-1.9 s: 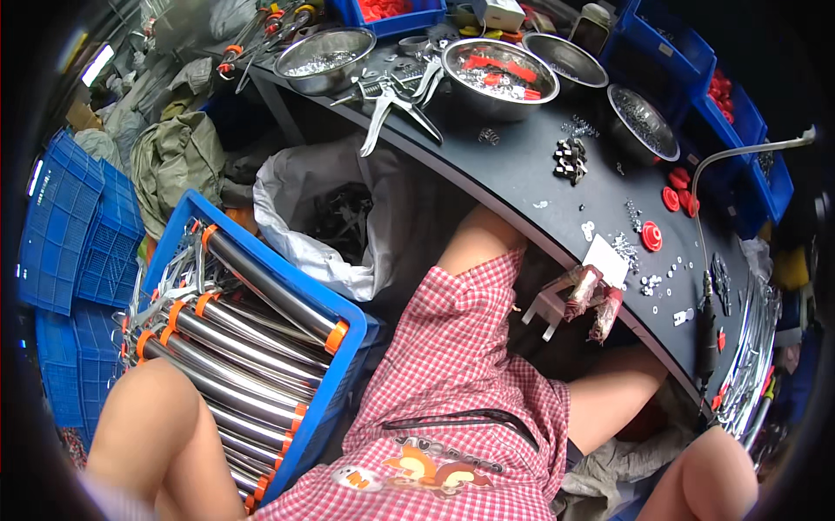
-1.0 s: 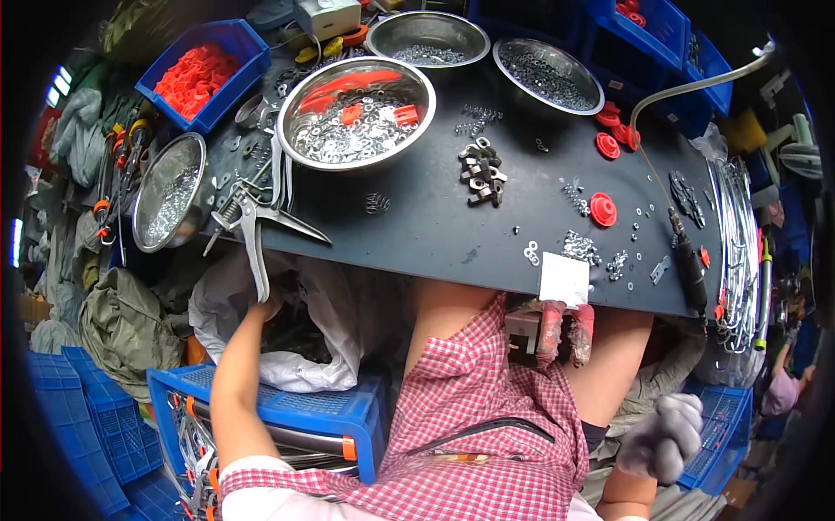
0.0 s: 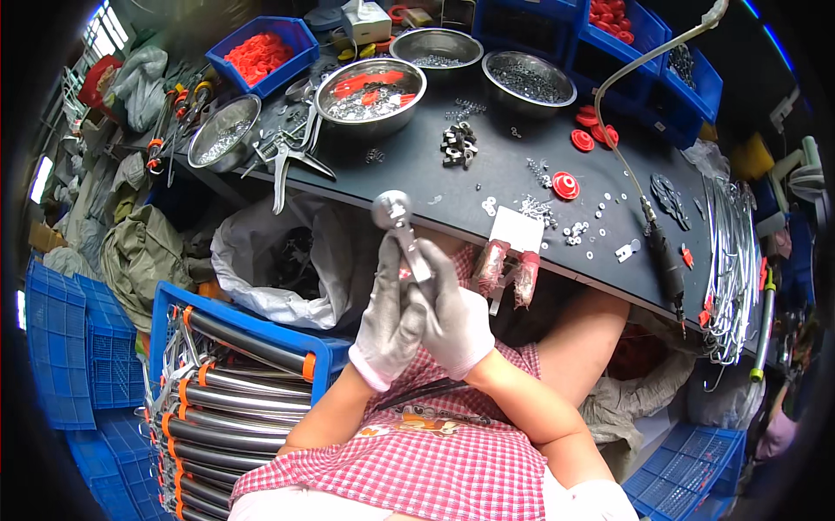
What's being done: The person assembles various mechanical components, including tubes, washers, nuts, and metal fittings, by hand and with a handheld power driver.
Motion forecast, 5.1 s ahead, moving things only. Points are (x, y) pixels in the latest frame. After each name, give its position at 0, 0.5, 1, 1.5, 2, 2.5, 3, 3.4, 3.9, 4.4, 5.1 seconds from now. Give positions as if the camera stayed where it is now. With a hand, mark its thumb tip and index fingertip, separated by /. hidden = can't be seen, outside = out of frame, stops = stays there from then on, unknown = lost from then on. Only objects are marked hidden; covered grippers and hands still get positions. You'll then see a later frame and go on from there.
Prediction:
silver caulking gun handle frame: (402, 234) (330, 258) (317, 186) (364, 148) (366, 146) (418, 204) (461, 226) (458, 243) (478, 245) (512, 247) (502, 243)
orange-tipped metal release plate: (686, 257) (686, 257) (686, 257) (686, 257) (686, 257) (686, 257) (686, 257) (686, 257) (702, 232) (494, 324) (503, 311)
small steel coil spring: hidden hidden hidden hidden (437, 144) (450, 227) (473, 258) (459, 268) (481, 274) (509, 282) (508, 278)
left hand: (422, 314)/(381, 242) (322, 271)/(324, 256) (349, 204)/(343, 190) (402, 173)/(397, 156) (389, 168)/(392, 158) (433, 242)/(433, 215) (461, 271)/(469, 251) (447, 282)/(455, 267) (474, 283)/(480, 270) (502, 283)/(511, 265) (498, 286)/(503, 265)
right hand: (409, 295)/(427, 244) (479, 127)/(482, 123) (390, 165)/(402, 151) (413, 170)/(419, 160) (437, 156)/(447, 155) (453, 235)/(452, 234) (482, 272)/(482, 265) (692, 253)/(692, 237) (705, 240)/(707, 231) (507, 328)/(506, 309) (521, 314)/(506, 307)

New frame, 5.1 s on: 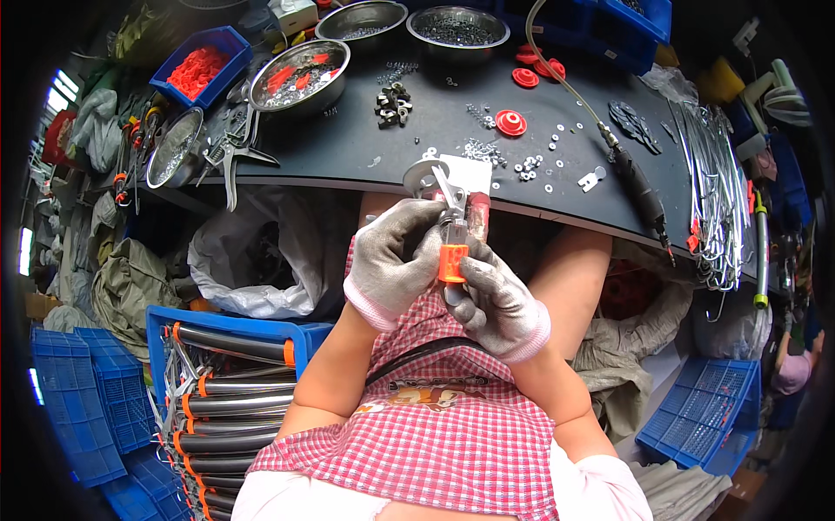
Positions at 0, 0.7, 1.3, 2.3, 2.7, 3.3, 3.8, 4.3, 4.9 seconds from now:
silver caulking gun handle frame: (438, 189) (440, 195) (333, 200) (413, 179) (450, 175) (389, 216) (410, 209) (433, 206) (542, 173)
orange-tipped metal release plate: (453, 259) (449, 243) (342, 234) (446, 229) (492, 227) (386, 255) (406, 252) (425, 245) (532, 211)
long hooked steel rod: hidden hidden hidden hidden hidden hidden hidden (791, 235) (759, 332)
left hand: (443, 234)/(445, 212) (436, 237)/(441, 213) (347, 245)/(350, 223) (463, 231)/(457, 200) (490, 245)/(497, 154) (405, 273)/(386, 212) (422, 272)/(401, 202) (438, 267)/(426, 202) (539, 239)/(529, 171)
right hand: (469, 258)/(455, 254) (465, 242)/(452, 243) (423, 129)/(417, 119) (441, 213)/(421, 191) (518, 208)/(525, 190) (736, 238)/(740, 241) (741, 226)/(741, 215) (768, 314)/(773, 291) (742, 344)/(749, 320)

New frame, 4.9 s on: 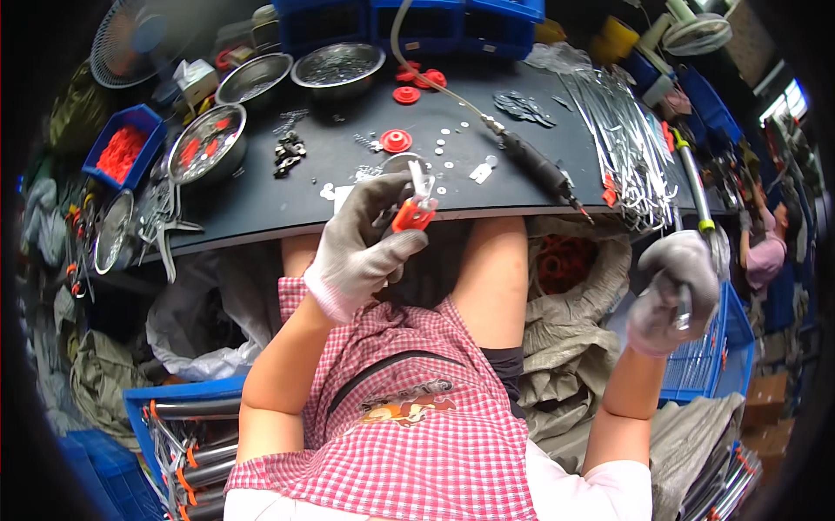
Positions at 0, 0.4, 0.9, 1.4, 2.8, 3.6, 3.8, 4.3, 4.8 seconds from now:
silver caulking gun handle frame: (412, 178) (366, 164) (352, 190) (365, 218) (432, 230) (448, 294) stops
orange-tipped metal release plate: (414, 215) (379, 199) (383, 222) (392, 252) (448, 262) (461, 317) stops
small metal bushing fitting: hidden (387, 166) (400, 191) (409, 225) hidden hidden hidden hidden hidden
long hooked steel rod: (680, 247) (443, 237) (426, 241) (442, 311) (530, 339) (517, 369) (515, 367) (481, 331) (482, 331)
left hand: (422, 238)/(404, 181) (395, 216)/(367, 172) (388, 237)/(369, 181) (393, 263)/(386, 215) (431, 288)/(436, 225) (452, 343)/(453, 290) stops
right hand: (664, 266)/(663, 240) (445, 246)/(427, 214) (429, 248)/(417, 233) (421, 261)/(405, 249) (454, 272)/(449, 264) (469, 322)/(463, 323) stops

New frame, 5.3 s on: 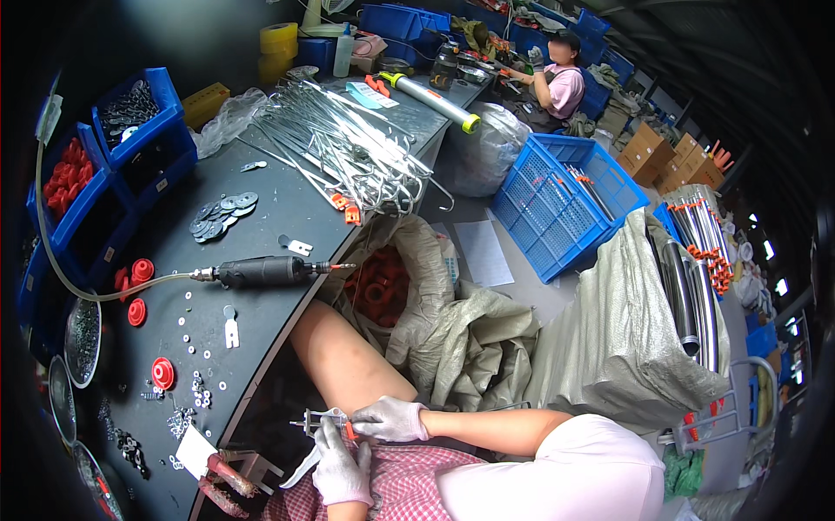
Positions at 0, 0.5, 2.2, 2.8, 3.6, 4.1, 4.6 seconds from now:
silver caulking gun handle frame: (321, 425) (321, 424) hidden (220, 501) (230, 489) stops
orange-tipped metal release plate: (348, 430) (348, 430) hidden (227, 480) hidden hidden hidden
long hooked steel rod: (376, 421) (376, 421) (232, 507) hidden hidden hidden hidden
orange plastic ring cap: hidden hidden hidden hidden hidden (450, 350) (435, 366)

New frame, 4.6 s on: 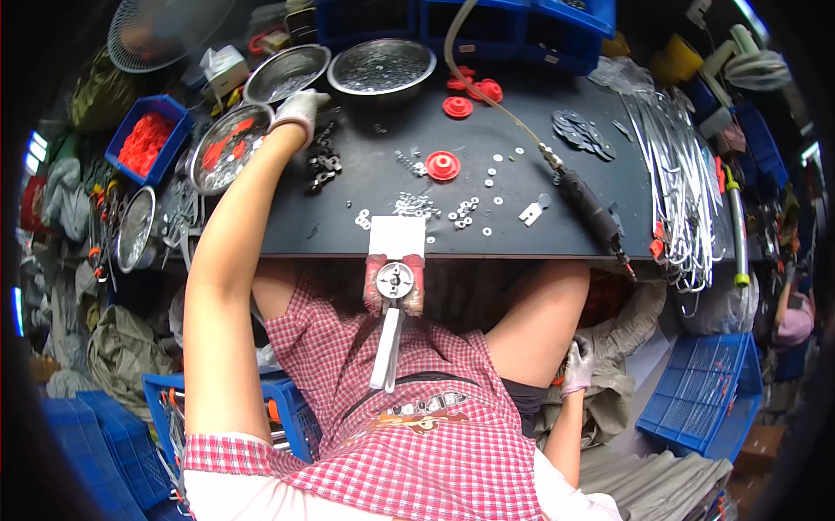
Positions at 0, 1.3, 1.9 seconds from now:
orange plastic ring cap: (558, 379) hidden (530, 310)
left hand: (331, 103)/(327, 98) (344, 151)/(358, 133) (436, 326)/(445, 275)
right hand: (575, 345)/(573, 340) (504, 314)/(515, 299) (450, 344)/(479, 322)

